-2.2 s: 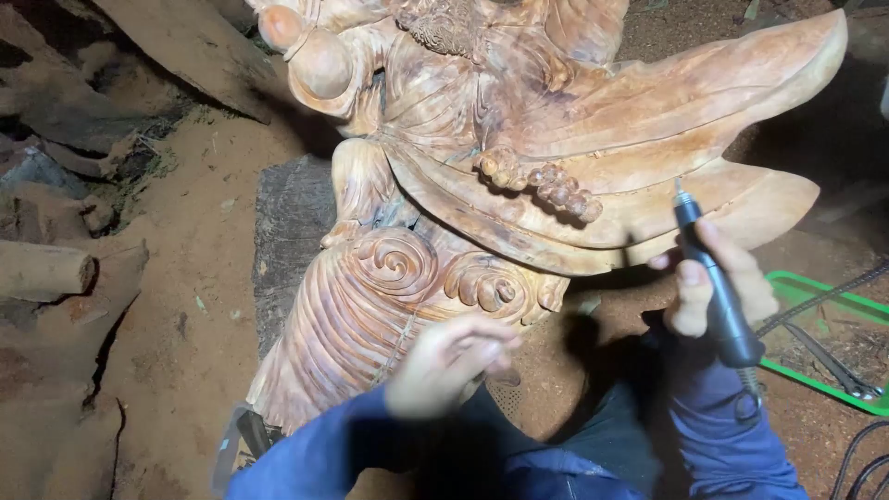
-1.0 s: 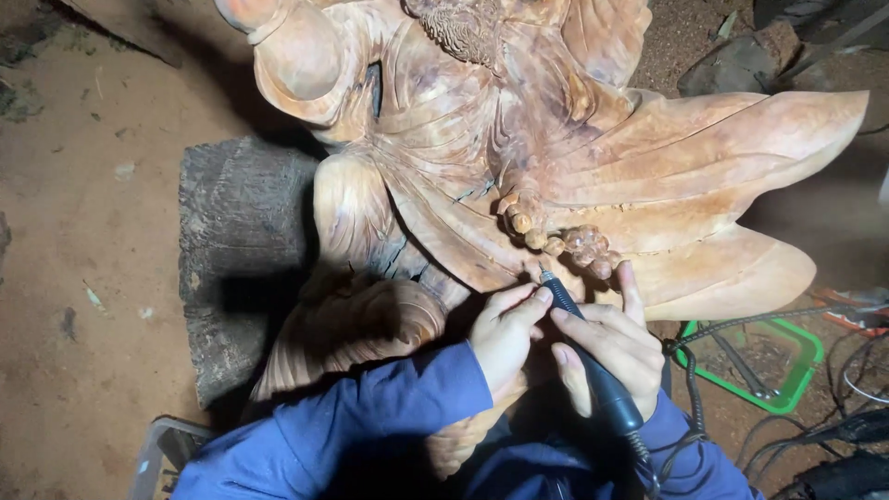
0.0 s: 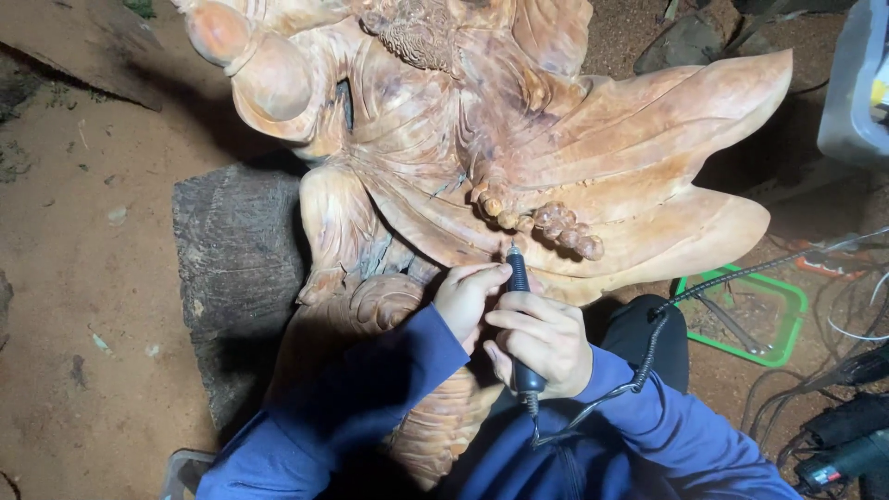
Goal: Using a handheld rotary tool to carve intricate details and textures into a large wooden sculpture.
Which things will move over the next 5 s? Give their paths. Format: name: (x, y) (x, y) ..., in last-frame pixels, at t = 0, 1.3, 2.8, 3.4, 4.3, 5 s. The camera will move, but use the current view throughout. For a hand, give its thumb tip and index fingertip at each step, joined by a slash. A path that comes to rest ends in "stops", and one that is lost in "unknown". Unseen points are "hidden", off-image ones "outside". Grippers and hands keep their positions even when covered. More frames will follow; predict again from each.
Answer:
black handheld rotary tool: (522, 319) (507, 310) (495, 305) (488, 305) (534, 310) (542, 323)
left hand: (507, 266)/(507, 279) (522, 255)/(530, 265) (496, 256)/(496, 262) (510, 254)/(505, 270) (521, 267)/(524, 269) (543, 262)/(551, 271)
right hand: (489, 343)/(502, 349) (472, 323)/(488, 338) (460, 318)/(477, 328) (452, 313)/(465, 325) (505, 335)/(520, 341) (511, 351)/(522, 354)

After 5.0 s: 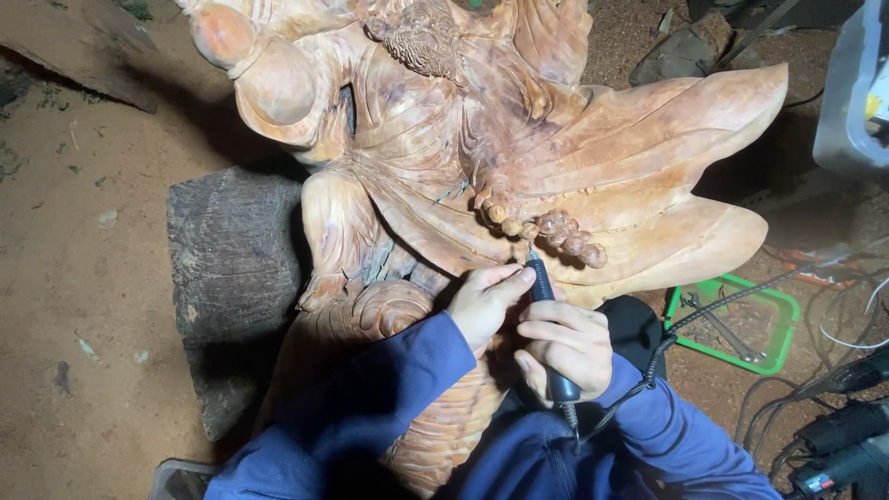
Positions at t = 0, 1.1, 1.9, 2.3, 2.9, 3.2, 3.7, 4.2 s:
black handheld rotary tool: (550, 328) (551, 322) (554, 324) (551, 321) (543, 322) (538, 324) (526, 321) (515, 316)
left hand: (551, 266)/(558, 275) (549, 262)/(558, 280) (539, 265)/(546, 280) (535, 267)/(543, 282) (529, 264)/(539, 280) (537, 261)/(540, 265) (527, 257)/(528, 261) (516, 259)/(528, 263)
right hand: (520, 355)/(530, 358) (521, 347)/(533, 353) (527, 346)/(536, 352) (524, 341)/(539, 350) (514, 341)/(531, 348) (501, 347)/(518, 353) (486, 341)/(501, 350) (474, 334)/(493, 341)

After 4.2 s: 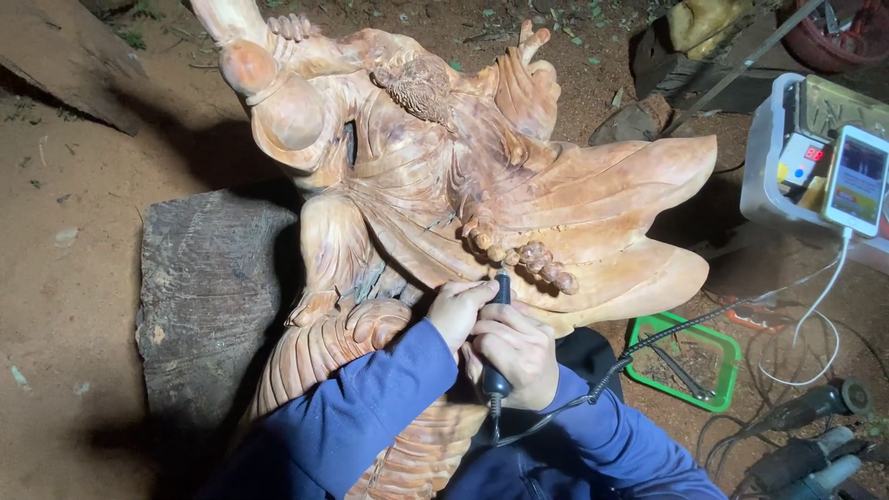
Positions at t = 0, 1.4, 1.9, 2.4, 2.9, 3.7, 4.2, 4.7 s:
left hand: (497, 285)/(508, 289) (504, 290)/(517, 301) (498, 289)/(494, 311) (497, 288)/(504, 302) (497, 284)/(498, 288) (493, 285)/(500, 296) stops
right hand: (466, 343)/(481, 353) (476, 346)/(491, 360) (476, 362)/(485, 357) (477, 354)/(499, 363) (473, 353)/(486, 362) (469, 351)/(490, 360) (473, 352)/(496, 363) (477, 350)/(499, 363)

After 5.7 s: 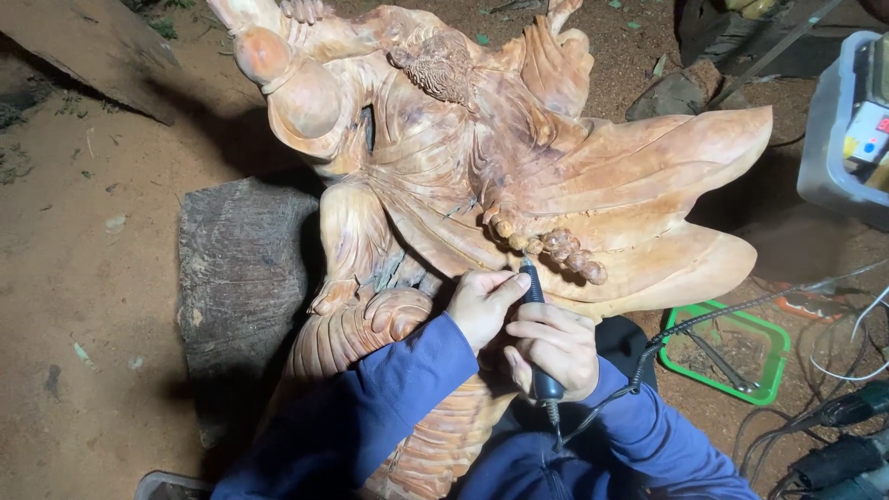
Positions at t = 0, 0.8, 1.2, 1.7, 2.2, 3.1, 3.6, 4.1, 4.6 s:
black handheld rotary tool: (538, 331) (540, 332) (539, 332) (538, 332) (527, 331) (511, 327) (511, 330) (515, 331) (521, 332)
right hand: (508, 349)/(521, 357) (514, 351)/(526, 359) (512, 352)/(524, 358) (510, 353)/(522, 359) (497, 349)/(511, 357) (480, 341)/(490, 350) (479, 350)/(489, 352) (484, 348)/(493, 354) (490, 346)/(500, 354)

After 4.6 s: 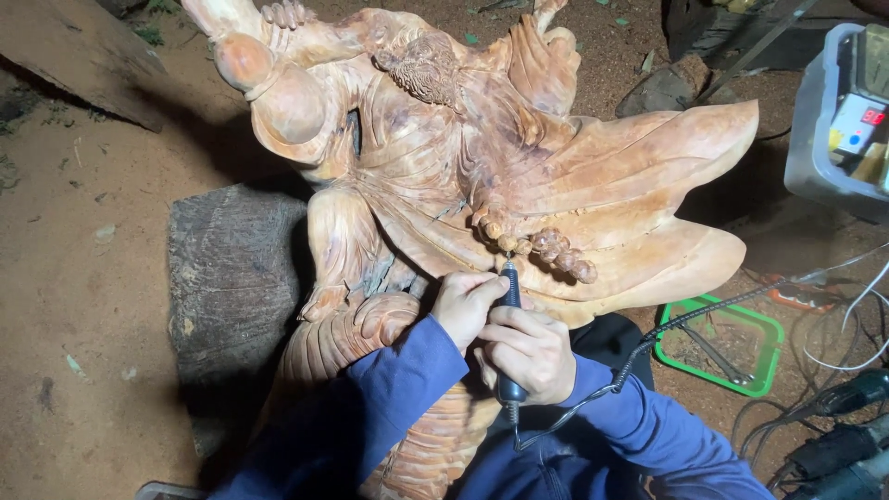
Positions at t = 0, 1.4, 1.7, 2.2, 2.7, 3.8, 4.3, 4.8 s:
black handheld rotary tool: (511, 333) (514, 334) (517, 335) (538, 344) (580, 360) (558, 336) stops
left hand: (519, 278)/(524, 297) (526, 281)/(533, 296) (526, 284)/(534, 293) (521, 296)/(525, 307) (556, 308)/(562, 308) (536, 284)/(538, 280) stops
right hand: (480, 349)/(490, 357) (483, 363)/(497, 359) (486, 363)/(500, 360) (511, 374)/(521, 376) (567, 402)/(575, 354) (553, 365)/(550, 336) (551, 356)/(547, 331) (548, 357)/(545, 332)

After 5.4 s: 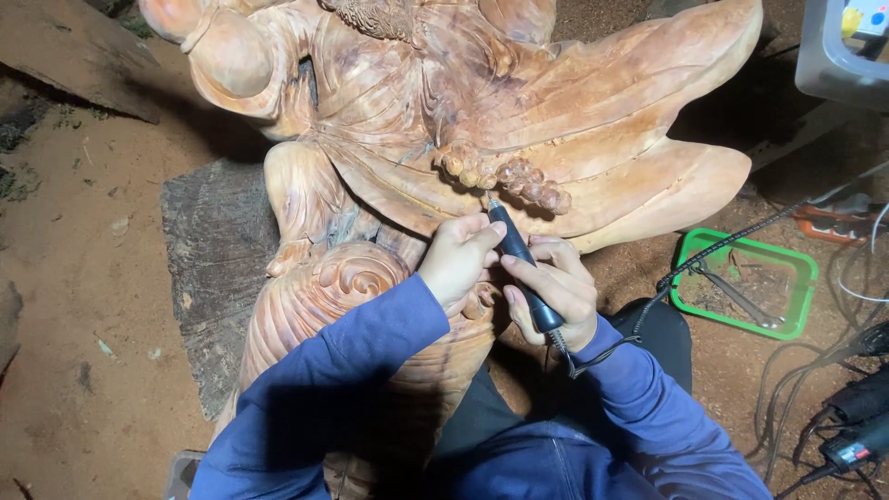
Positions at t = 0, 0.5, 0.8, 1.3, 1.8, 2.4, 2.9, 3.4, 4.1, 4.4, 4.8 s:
black handheld rotary tool: (524, 268) (522, 267) (525, 268) (525, 268) (558, 292) (772, 142) (607, 242) (573, 234) stops
left hand: (508, 225)/(513, 226) (508, 221)/(513, 225) (512, 221)/(518, 223) (516, 221)/(521, 218) (534, 238)/(541, 238) (687, 61)/(694, 83) (531, 212)/(548, 187) (504, 198)/(527, 185) (503, 201)/(525, 199) (504, 197)/(524, 194) (503, 195)/(524, 187)
right hand: (510, 288)/(503, 262) (512, 285)/(504, 262) (513, 286)/(504, 263) (516, 284)/(508, 261) (533, 312)/(538, 283) (768, 148)/(736, 70) (569, 239)/(556, 210) (531, 227)/(521, 206) stops

